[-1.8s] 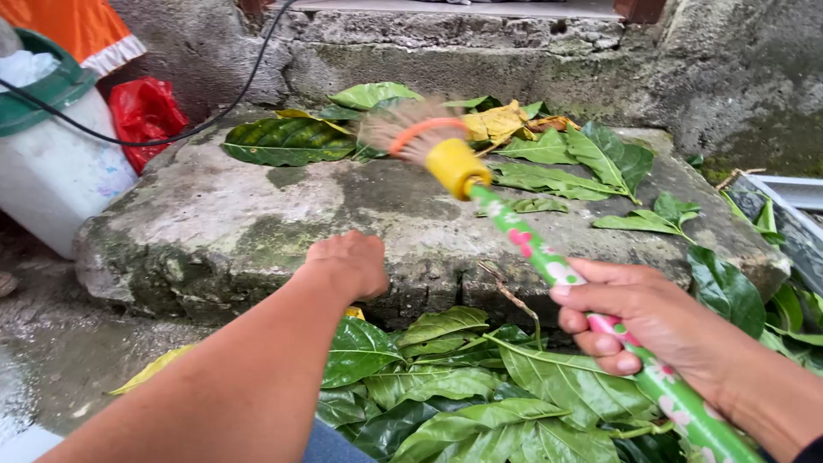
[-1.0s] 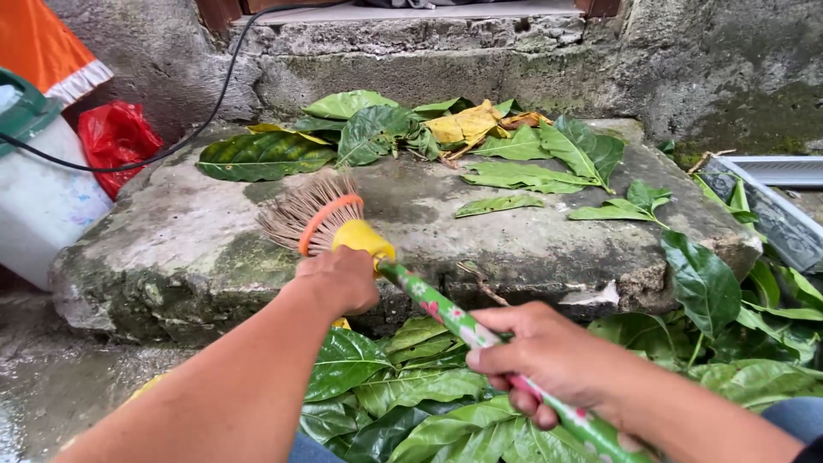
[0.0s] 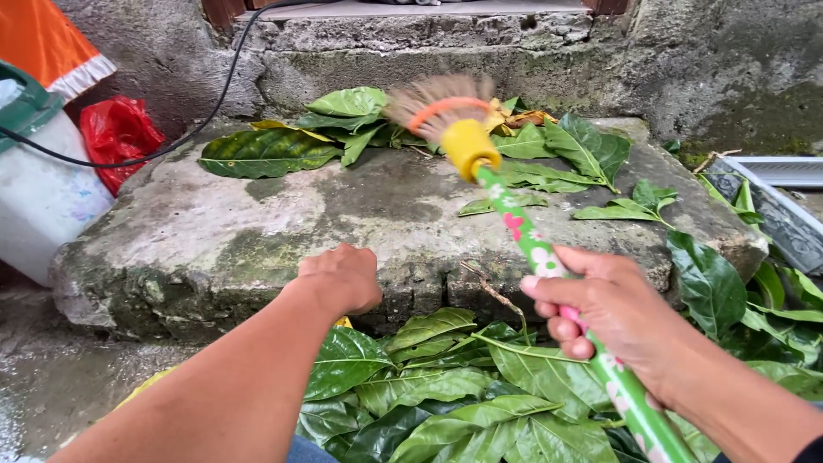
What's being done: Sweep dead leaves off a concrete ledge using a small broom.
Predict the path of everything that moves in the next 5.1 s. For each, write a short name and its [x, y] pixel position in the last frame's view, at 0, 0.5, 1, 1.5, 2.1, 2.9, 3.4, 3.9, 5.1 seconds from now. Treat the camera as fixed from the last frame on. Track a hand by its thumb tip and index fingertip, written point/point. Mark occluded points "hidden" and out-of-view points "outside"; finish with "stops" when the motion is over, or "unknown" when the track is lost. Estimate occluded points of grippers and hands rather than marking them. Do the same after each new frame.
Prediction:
small broom with green floral handle: [534, 251] [541, 261] [442, 291] [352, 285] [395, 275] [405, 276] [419, 261] [436, 253] [414, 243]
dark green leaf with yellowish mottling: [267, 152] [267, 152] [267, 152] [267, 152] [344, 159] [364, 169] stops
small yellow spotted leaf: [276, 125] [276, 125] [276, 125] [276, 125] [311, 148] [302, 152] [302, 152] [302, 152] hidden
broad dark green leaf with holes: [354, 129] [530, 151] stops
left hand: [363, 292]/[359, 277] [372, 287]/[366, 275] [348, 251]/[336, 238] [367, 248]/[352, 239] [389, 175]/[384, 191] [394, 202]/[392, 213] [411, 204]/[407, 207] [430, 213]/[420, 216] [390, 206]/[403, 215]
right hand: [523, 282]/[523, 278] [531, 291]/[529, 280] [465, 362]/[451, 321] [383, 336]/[384, 315] [367, 370]/[406, 332] [386, 357]/[405, 345] [400, 342]/[422, 343] [416, 313]/[436, 322] [401, 306]/[425, 301]

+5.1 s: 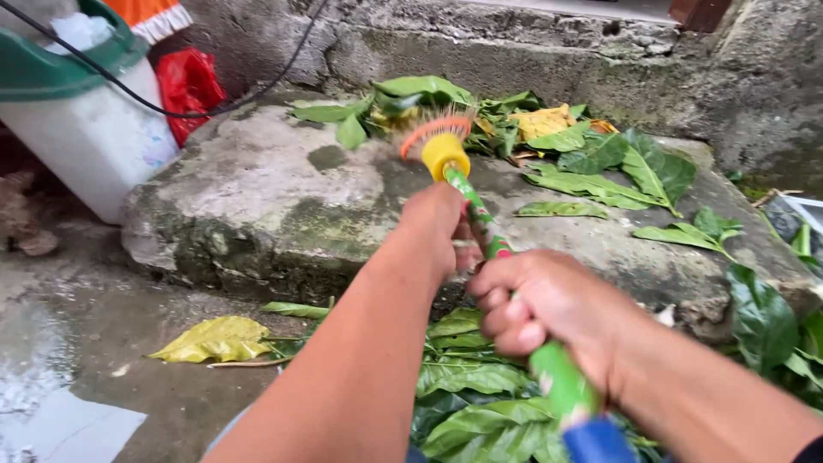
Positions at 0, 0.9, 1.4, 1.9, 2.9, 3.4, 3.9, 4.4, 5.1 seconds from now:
small broom with green floral handle: [486, 231] [488, 193] [550, 229] [526, 245] [615, 240] [677, 219] [673, 213] [651, 219] [666, 284]
small yellow spotted leaf: hidden [379, 125] [387, 131] [403, 135] [443, 145] stops
left hand: [459, 195]/[470, 204] [439, 195]/[431, 210] [418, 212]/[426, 210] [413, 207]/[425, 220] [427, 212]/[435, 223] [441, 214]/[449, 226] [451, 216]/[460, 225] [468, 210]/[475, 219] [471, 210]/[479, 218]
right hand: [477, 288]/[502, 287] [478, 230]/[499, 236] [559, 274]/[577, 281] [527, 287]/[521, 275] [610, 250]/[618, 263] [647, 227]/[657, 239] [617, 241]/[638, 247] [600, 250]/[623, 249] [607, 290]/[621, 290]

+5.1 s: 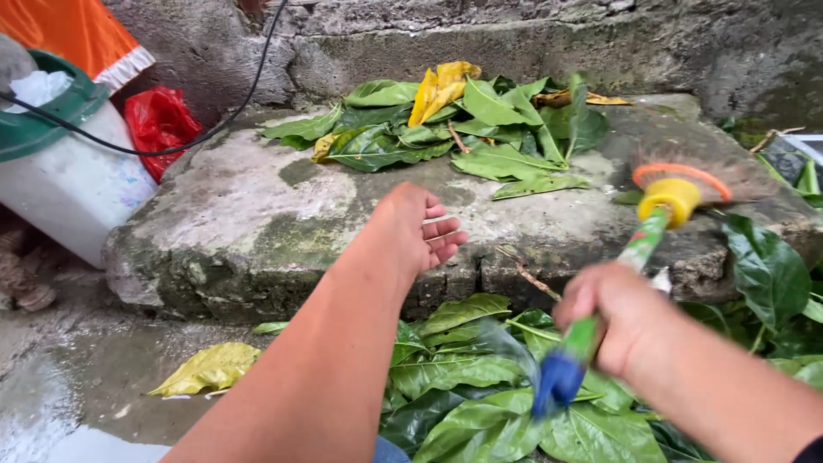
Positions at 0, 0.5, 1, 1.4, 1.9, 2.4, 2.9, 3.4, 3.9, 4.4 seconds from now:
small broom with green floral handle: [637, 253] [636, 225] [639, 189] [563, 185] [519, 199] [529, 198] [556, 229] [592, 227] [625, 196] [562, 191]
large yellow leaf: [441, 90] [441, 90] [441, 90] [441, 90] [441, 90] [441, 90] [420, 92] stops
large glossy dark green leaf: hidden hidden hidden [384, 66] [373, 93] stops
green leaf sprig: [630, 197] [599, 174] [601, 181] stops
left hand: [432, 203]/[443, 210] [446, 204]/[453, 211] [453, 204]/[463, 213] [457, 199]/[464, 207] [445, 205]/[452, 211] [448, 203]/[458, 211] [455, 202]/[462, 212] [441, 202]/[448, 207] [459, 200]/[467, 205] [463, 195]/[471, 203]
right hand: [578, 268]/[592, 266] [570, 249]/[594, 250] [594, 219]/[607, 218] [532, 237]/[562, 232] [513, 260]/[532, 254] [527, 251]/[565, 249] [550, 273]/[576, 266] [552, 258]/[571, 251] [579, 226]/[603, 224] [521, 239]/[564, 243]

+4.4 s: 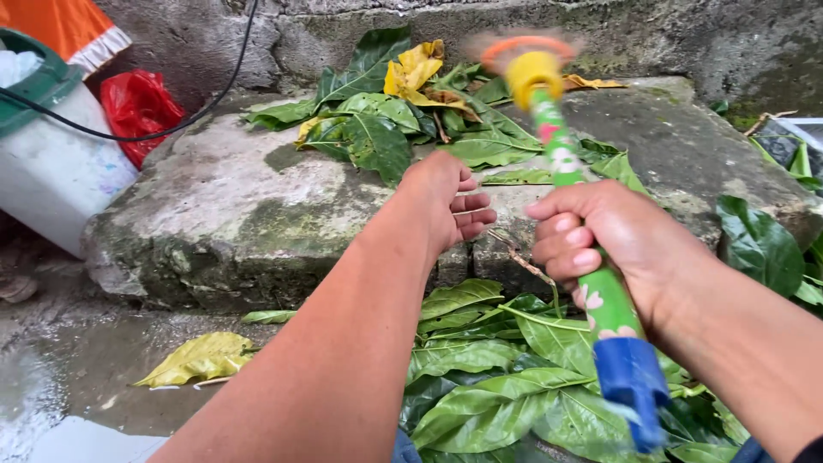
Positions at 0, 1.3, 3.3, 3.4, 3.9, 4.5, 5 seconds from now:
small broom with green floral handle: [566, 167] [577, 161] [789, 126] [778, 143] [774, 164] [759, 138] outside
curled brown dry leaf: [589, 82] [589, 82] [589, 82] [589, 82] [589, 82] [589, 82] [541, 67]
broad veined light green leaf: [554, 98] [554, 98] [554, 98] [674, 1] [596, 87] [609, 73] [570, 105]
left hand: [465, 175]/[473, 183] [464, 165]/[472, 174] [555, 277]/[525, 265] [555, 280]/[520, 264] [534, 283]/[495, 263] [519, 266]/[493, 230] [510, 256]/[492, 230]
right hand: [524, 217]/[567, 220] [538, 224]/[561, 213] outside [798, 157]/[799, 158] [819, 206]/outside [779, 155]/[771, 145] outside

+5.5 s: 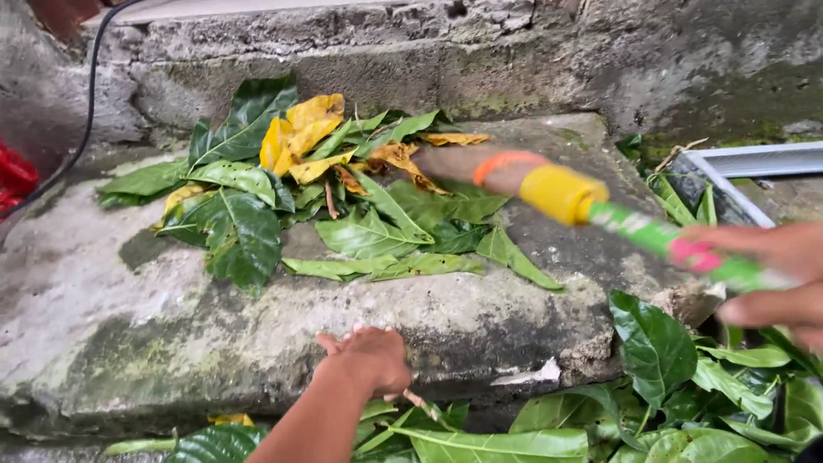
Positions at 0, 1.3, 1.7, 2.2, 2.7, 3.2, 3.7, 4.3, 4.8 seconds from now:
small broom with green floral handle: [669, 242] [608, 197] [574, 273] [639, 278] [669, 281] [652, 275] [679, 345] [603, 347] [490, 307]
curled brown dry leaf: [401, 162] [392, 177] [392, 177] [392, 177] [392, 177] [392, 177] [421, 187] [535, 202] [543, 200]
narrow light green leaf: [424, 266] [424, 266] [424, 266] [424, 266] [424, 266] [424, 266] [447, 295] [461, 317] [461, 317]
broad veined light green leaf: [450, 206] [450, 206] [450, 206] [450, 206] [450, 206] [450, 206] [477, 234] [582, 235] [601, 252]
left hand: [390, 385]/[382, 353] [400, 400]/[394, 367] [399, 403]/[389, 370] [407, 396]/[400, 365] [409, 357]/[390, 324] [419, 366]/[396, 333] [420, 371]/[397, 343] [407, 359]/[395, 328] [401, 344]/[396, 334]
right hand: [708, 288]/[668, 222] [585, 268]/[572, 201] [577, 331]/[569, 253] [650, 340]/[640, 261] [670, 336]/[667, 256] [642, 318]/[648, 243] [735, 437]/[715, 359] [635, 445]/[625, 353] [415, 267]/[405, 251]

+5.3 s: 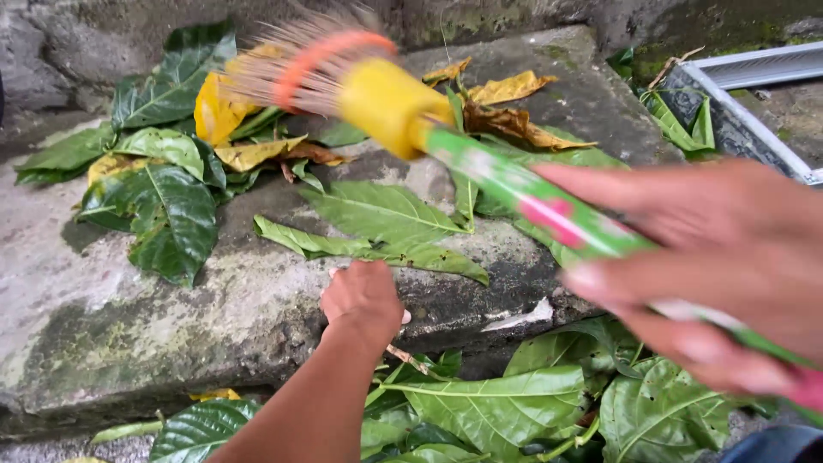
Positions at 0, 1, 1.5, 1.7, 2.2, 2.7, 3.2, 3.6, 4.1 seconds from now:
small broom with green floral handle: [547, 212] [428, 264] [412, 238] [434, 273] [373, 267] [427, 149] [433, 181] [456, 230] [518, 197]
large yellow leaf: [225, 100] [270, 83] [282, 74] [282, 74] [288, 89] [296, 129] [307, 117] [345, 86] [310, 149]
dark green leaf with yellowish mottling: [109, 199] [109, 199] [109, 199] [109, 199] [134, 207] [165, 205] stops
broad dark green leaf with holes: [172, 224] [172, 224] [172, 224] [172, 224] [180, 263] [227, 252] stops
large glossy dark green leaf: [174, 80] [174, 80] [174, 80] [174, 80] [174, 80] [174, 80] [135, 112] [194, 91] [194, 91]
left hand: [393, 306]/[380, 290] [381, 296]/[374, 282] [380, 293]/[376, 282] [387, 306]/[375, 288] [393, 286]/[375, 273] [386, 298]/[380, 286] [372, 302]/[370, 291] [379, 309]/[376, 294] [385, 310]/[375, 295]
right hand: [592, 284]/[525, 193] [428, 314]/[401, 232] [340, 237]/[324, 189] [439, 327]/[409, 237] [351, 306]/[340, 227] [322, 145]/[308, 80] [408, 217]/[405, 134] [433, 260]/[432, 205] [493, 196]/[486, 203]

